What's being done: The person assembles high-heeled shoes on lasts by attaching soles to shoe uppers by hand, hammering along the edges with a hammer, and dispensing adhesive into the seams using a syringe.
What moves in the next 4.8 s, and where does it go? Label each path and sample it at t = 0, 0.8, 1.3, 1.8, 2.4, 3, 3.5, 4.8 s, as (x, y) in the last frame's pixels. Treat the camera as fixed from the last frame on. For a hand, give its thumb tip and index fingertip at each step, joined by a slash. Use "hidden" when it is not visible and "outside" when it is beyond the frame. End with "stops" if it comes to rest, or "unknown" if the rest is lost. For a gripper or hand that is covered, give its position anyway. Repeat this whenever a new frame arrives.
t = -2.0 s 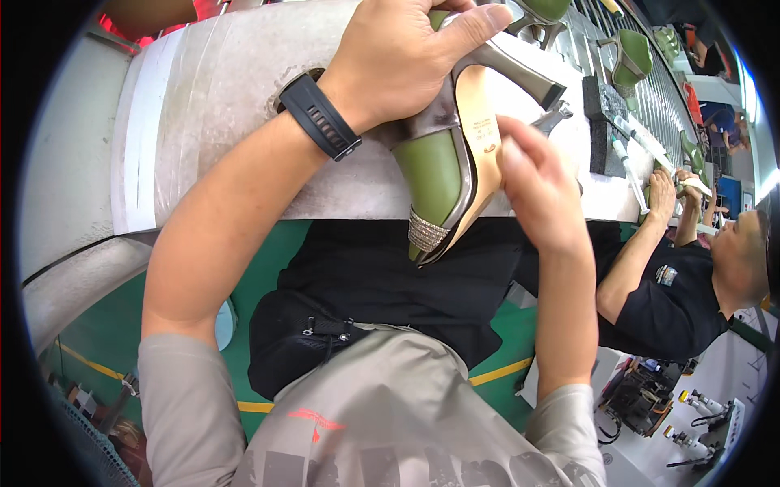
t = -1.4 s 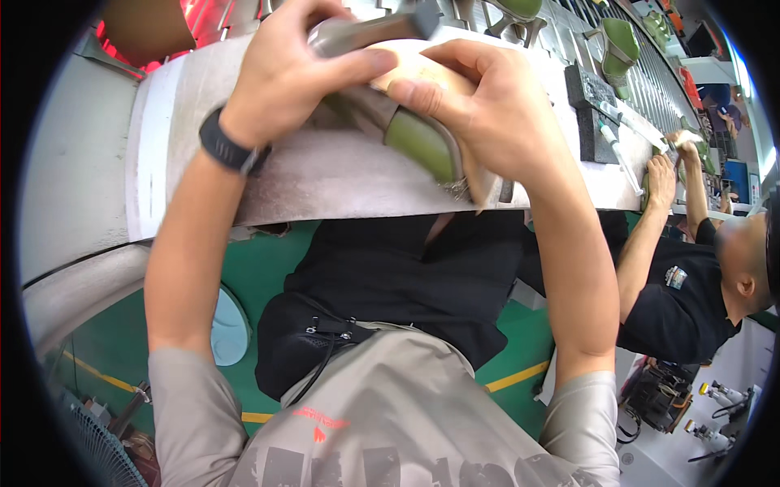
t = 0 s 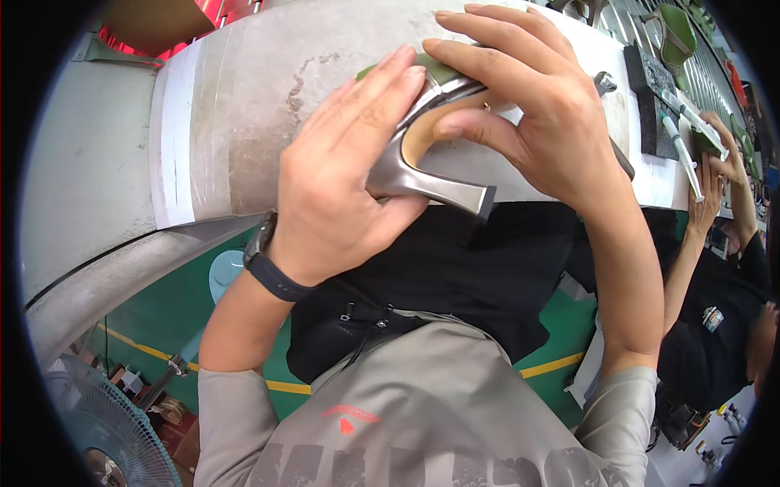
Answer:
green and silver high-heeled shoe on last: (433, 103) (436, 90) (452, 95) (457, 90) (443, 95) (455, 108) (486, 100) (484, 92)
cobbler's hammer: (609, 128) (609, 128) (572, 125) (578, 157) (515, 199) (585, 204) (616, 176) (622, 148)
left hand: (412, 162)/(419, 67) (427, 166)/(423, 74) (478, 106)/(467, 25) (461, 115)/(468, 27) (435, 54)/(452, 35) (458, 77)/(464, 50) (485, 119)/(516, 15) (480, 136)/(509, 10)
right hand: (446, 121)/(441, 43) (460, 108)/(469, 36) (586, 142)/(581, 92) (525, 153)/(549, 98) (445, 205)/(452, 152) (519, 178)/(542, 135) (548, 156)/(574, 111) (568, 142)/(565, 96)

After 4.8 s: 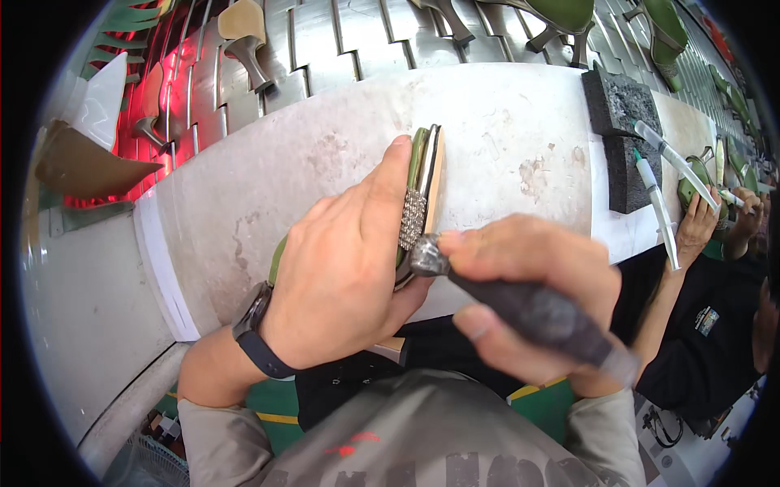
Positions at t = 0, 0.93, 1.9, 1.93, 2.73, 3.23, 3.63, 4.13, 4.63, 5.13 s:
green and silver high-heeled shoe on last: (400, 237) (304, 184) (310, 319) (311, 295) (321, 248) (314, 252) (320, 259) (332, 241) stops
cobbler's hammer: (530, 307) (560, 152) (473, 456) (471, 430) (492, 301) (480, 404) (475, 405) (518, 314) (467, 184) (394, 108)
left hand: (412, 264)/(409, 129) (364, 249)/(222, 55) (407, 378)/(348, 381) (396, 356)/(332, 344) (413, 317)/(353, 307) (385, 318)/(358, 303) (382, 319)/(362, 308) (419, 323)/(366, 306) (395, 325)/(380, 316) (396, 325)/(380, 314)
right hand: (467, 310)/(468, 254) (520, 124)/(507, 117) (420, 467)/(419, 449) (416, 434)/(411, 423) (436, 336)/(421, 276) (415, 421)/(413, 384) (419, 408)/(411, 385) (445, 370)/(453, 300) (365, 225)/(387, 208) (291, 171)/(326, 164)

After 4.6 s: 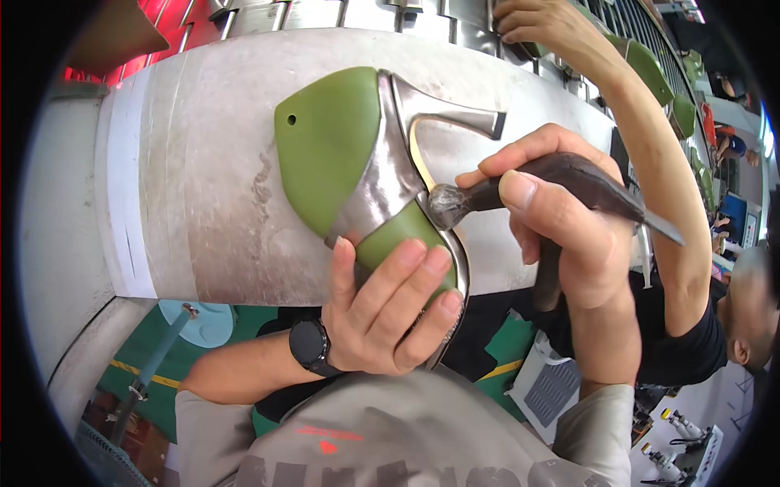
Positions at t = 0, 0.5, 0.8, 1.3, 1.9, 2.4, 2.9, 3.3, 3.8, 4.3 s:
green and silver high-heeled shoe on last: (384, 201) (386, 199) (396, 206) (392, 212) (420, 392) hidden outside stops
cobbler's hammer: (561, 183) (545, 98) (569, 133) (550, 128) (577, 206) stops
left hand: (438, 300)/(449, 288) (440, 300)/(453, 286) (452, 299)/(464, 285) (455, 290)/(458, 264) (174, 365)/(210, 280) (309, 235)/(298, 221) (297, 218)/(286, 201) (285, 198)/(275, 187) (275, 194)/(268, 181) (389, 203)/(401, 156)
right hand: (507, 189)/(493, 179) (466, 101)/(462, 110) (493, 159)/(489, 149) (489, 156)/(482, 147) (538, 280)/(433, 260) outside (384, 201)/(407, 163) (393, 261)/(417, 235) (394, 283)/(417, 258) (644, 138)/(657, 113)

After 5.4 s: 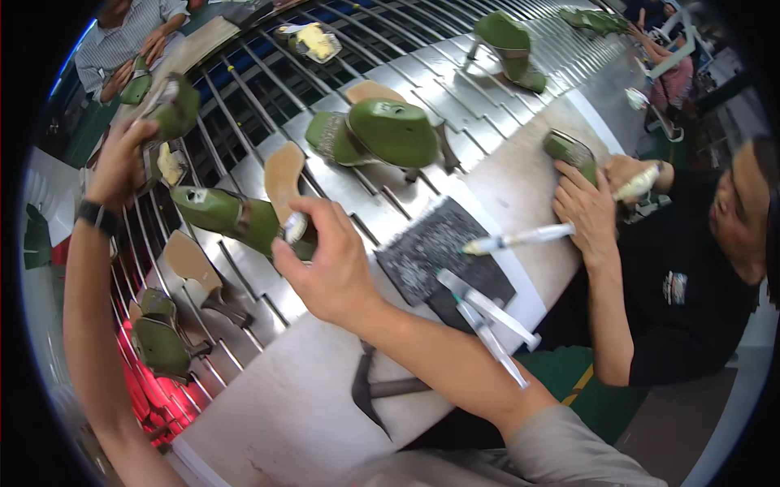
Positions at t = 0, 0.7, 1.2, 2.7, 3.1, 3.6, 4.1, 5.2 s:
green last with silver shoe upper: (168, 112) (258, 454) (258, 462) outside outside outside outside outside
tan sole with silver heel: (286, 195) (302, 389) (324, 397) (380, 432) (393, 448) outside outside outside
left hand: (148, 120)/(151, 120) (286, 486)/outside outside/(383, 485) outside outside outside outside outside
right hand: (283, 240)/(299, 201) (320, 433)/(317, 415) (347, 418)/(321, 421) (453, 442)/(426, 429) (404, 464)/(393, 457) outside outside outside

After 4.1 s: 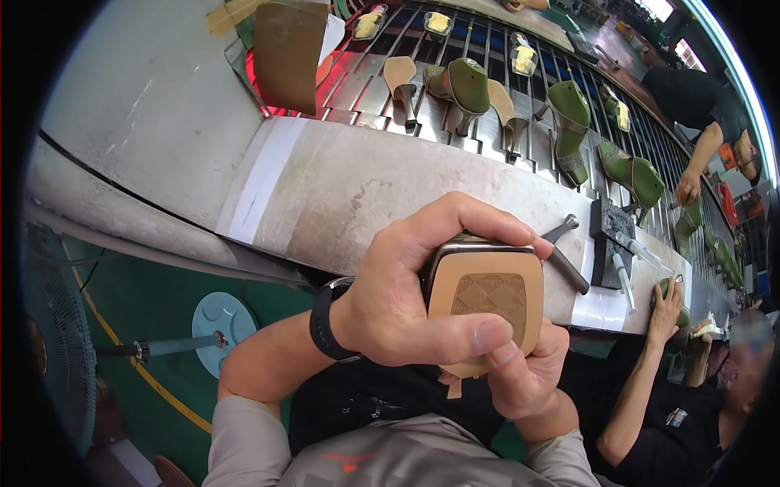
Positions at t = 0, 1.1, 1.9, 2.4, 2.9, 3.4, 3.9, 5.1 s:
green last with silver shoe upper: (469, 253) (422, 230) (465, 201) (451, 201) (386, 282) (389, 291) (416, 263) (417, 257)
tan sole with silver heel: (484, 310) (446, 310) (505, 226) (498, 226) (359, 331) (361, 340) (382, 304) (432, 281)
left hand: (498, 345)/(515, 232) (482, 211)/(453, 190) (504, 243)/(496, 131) (491, 241)/(487, 143) (383, 377)/(390, 249) (382, 387)/(371, 263) (413, 369)/(456, 247) (392, 174)/(453, 213)
right hand: (491, 335)/(459, 344) (429, 353)/(424, 344) (516, 236)/(489, 229) (500, 245)/(476, 239) (408, 336)/(435, 332) (403, 342)/(432, 324) (455, 331)/(485, 231) (456, 286)/(454, 259)

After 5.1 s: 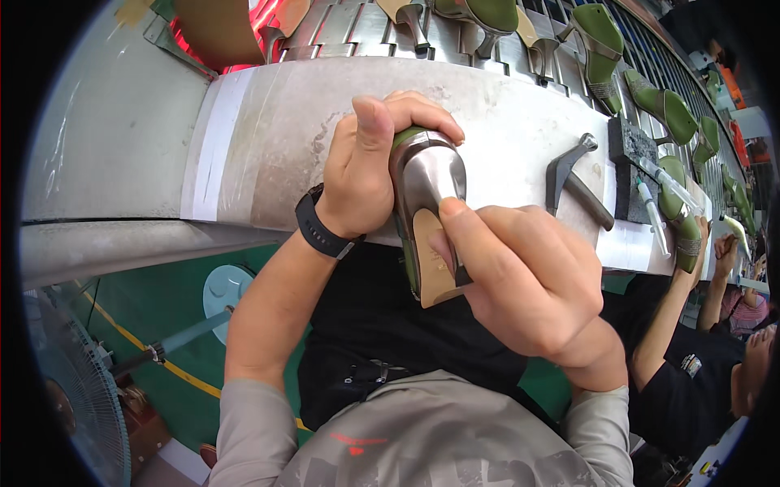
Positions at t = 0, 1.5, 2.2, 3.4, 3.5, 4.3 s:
green last with silver shoe upper: (412, 201) (447, 187) (461, 190) (465, 200) (464, 199) (412, 183)
tan sole with silver heel: (435, 237) (485, 193) (493, 191) (499, 197) (499, 196) (418, 223)
left hand: (354, 97)/(453, 139) (472, 58)/(498, 97) (478, 52)/(504, 94) (488, 44)/(510, 91) (486, 45)/(507, 92) (407, 250)/(393, 181)
right hand: (467, 239)/(463, 206) (463, 141)/(500, 180) (488, 170)/(514, 184) (480, 224)/(507, 193) (477, 216)/(506, 192) (434, 222)/(435, 145)

